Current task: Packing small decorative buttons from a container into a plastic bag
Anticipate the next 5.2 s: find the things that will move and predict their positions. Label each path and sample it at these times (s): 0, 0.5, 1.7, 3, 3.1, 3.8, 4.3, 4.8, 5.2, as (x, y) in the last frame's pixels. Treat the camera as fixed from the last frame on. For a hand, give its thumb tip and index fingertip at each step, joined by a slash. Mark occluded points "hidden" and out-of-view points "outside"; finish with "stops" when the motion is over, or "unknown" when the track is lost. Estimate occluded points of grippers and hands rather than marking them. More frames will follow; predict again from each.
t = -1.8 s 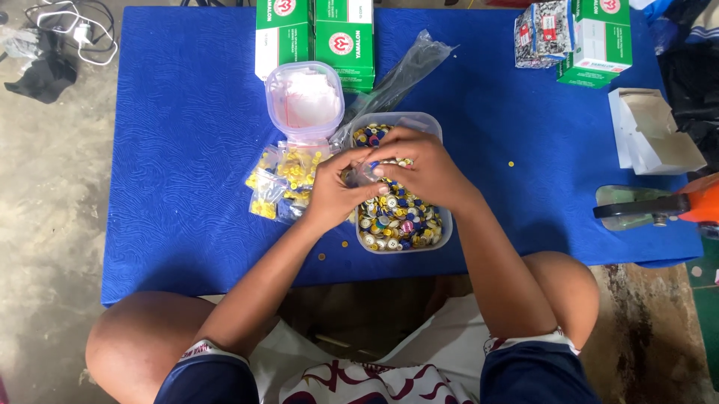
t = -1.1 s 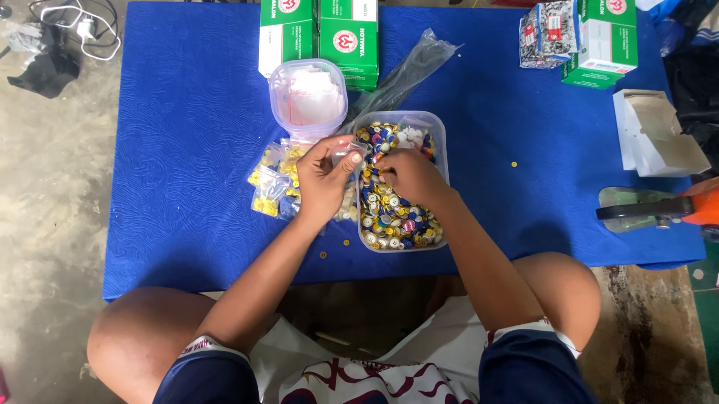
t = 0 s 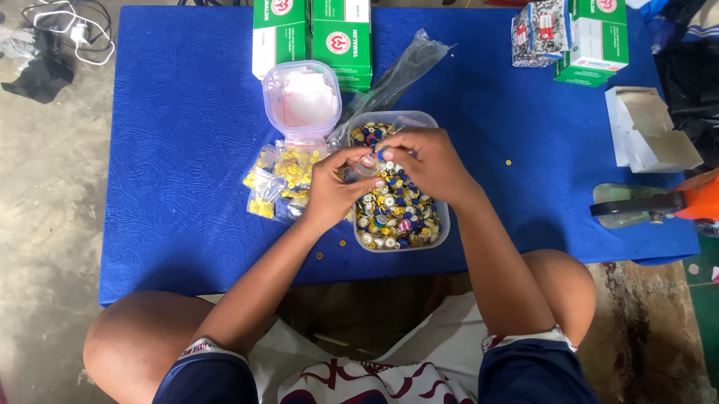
small clear plastic bag: (361, 167) (356, 163) (348, 159) (339, 151) (340, 151) (370, 169) (372, 172) (370, 179) (359, 160)
left hand: (388, 181)/(372, 150) (385, 173)/(368, 144) (352, 155)/(352, 139) (341, 150)/(342, 130) (341, 151)/(342, 130) (387, 182)/(379, 151) (390, 188)/(379, 154) (394, 191)/(385, 157) (373, 169)/(363, 140)
right hand: (384, 147)/(375, 142) (397, 143)/(389, 134) (408, 174)/(397, 158) (376, 172)/(366, 160) (376, 174)/(369, 168) (409, 165)/(406, 156) (412, 161)/(405, 153) (387, 168)/(372, 158) (408, 156)/(400, 144)

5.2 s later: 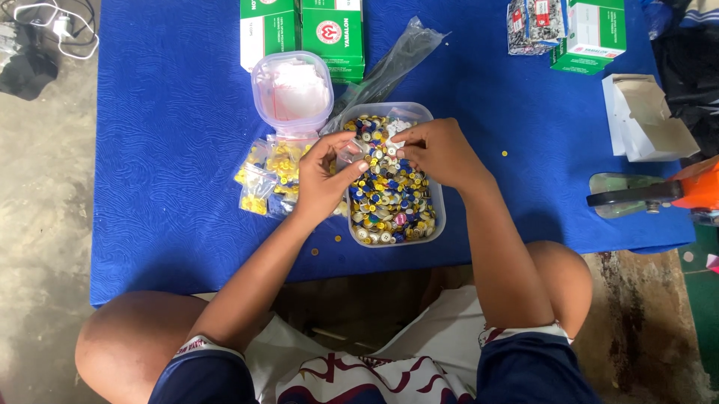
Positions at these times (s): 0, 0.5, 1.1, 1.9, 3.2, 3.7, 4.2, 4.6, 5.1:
small clear plastic bag: (352, 154) (348, 150) (336, 147) (340, 150) (354, 165) (337, 153) stops
left hand: (366, 163)/(355, 133) (366, 163)/(347, 126) (352, 151)/(338, 128) (356, 154)/(345, 131) (377, 171)/(362, 141) (355, 153)/(347, 141) stops
right hand: (402, 149)/(393, 137) (407, 152)/(399, 140) (368, 179)/(359, 167) (386, 166)/(379, 158) (369, 151)/(356, 144) (390, 173)/(382, 167) (384, 178)/(386, 178) (374, 176)/(376, 180) (376, 179)/(379, 183)

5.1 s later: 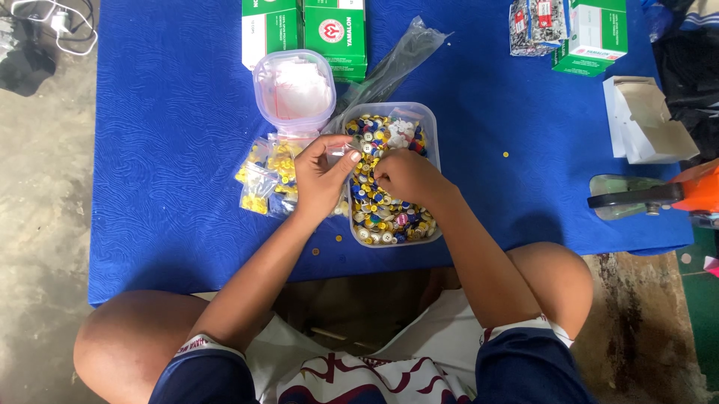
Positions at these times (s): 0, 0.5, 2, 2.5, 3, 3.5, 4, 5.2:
small clear plastic bag: (342, 150) (357, 157) (358, 162) (340, 151) (352, 155) (358, 163) (345, 151) (344, 149)
left hand: (359, 152)/(351, 139) (379, 169)/(366, 145) (379, 171)/(364, 144) (360, 152)/(349, 139) (374, 164)/(359, 141) (380, 176)/(369, 150) (364, 157)/(353, 137) (362, 152)/(350, 137)
right hand: (377, 179)/(381, 183) (377, 141)/(374, 140) (374, 143)/(367, 141) (383, 197)/(381, 195) (393, 155)/(397, 167) (389, 144)/(384, 145) (394, 158)/(392, 148) (375, 162)/(372, 154)

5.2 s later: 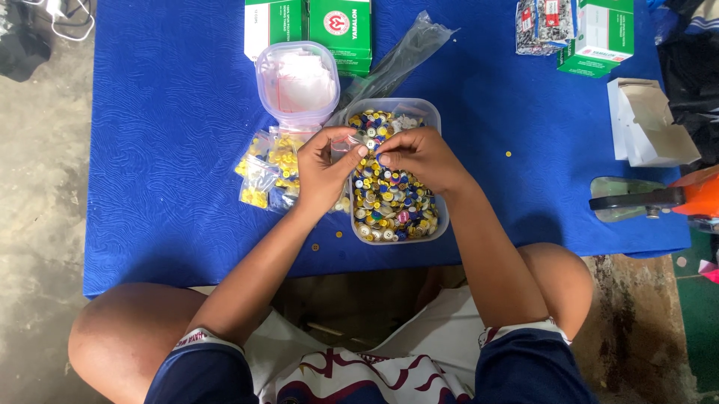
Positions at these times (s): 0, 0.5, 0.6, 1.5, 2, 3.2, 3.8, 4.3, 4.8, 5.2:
small clear plastic bag: (348, 145) (364, 163) (364, 165) (330, 143) (333, 144) (356, 156) (369, 167) stops
left hand: (367, 148)/(355, 132) (385, 182)/(376, 148) (387, 186)/(376, 151) (353, 141)/(341, 129) (354, 140)/(342, 129) (378, 162)/(368, 139) (390, 183)/(381, 154) (392, 179)/(382, 156) stops
right hand: (379, 158)/(376, 151) (384, 162)/(385, 148) (376, 163)/(377, 149) (375, 162)/(371, 165) (379, 169)/(376, 171) (401, 156)/(396, 148) (392, 160)/(388, 157) (384, 162)/(380, 158) (382, 159)/(388, 152) (386, 155)/(385, 152)

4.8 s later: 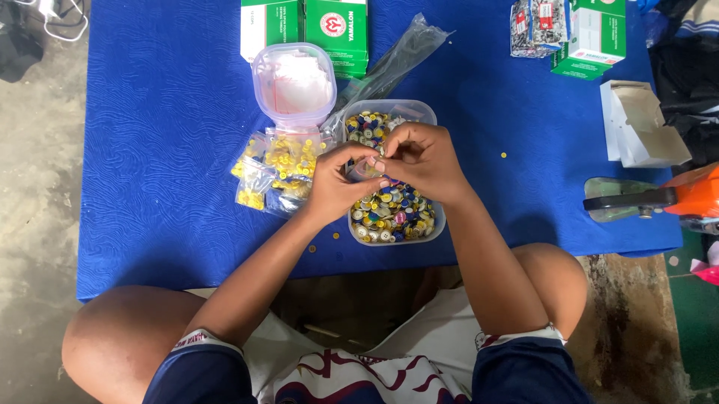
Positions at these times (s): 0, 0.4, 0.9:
right hand: (380, 161)/(386, 154) (385, 157)/(383, 154) (390, 145)/(392, 143)

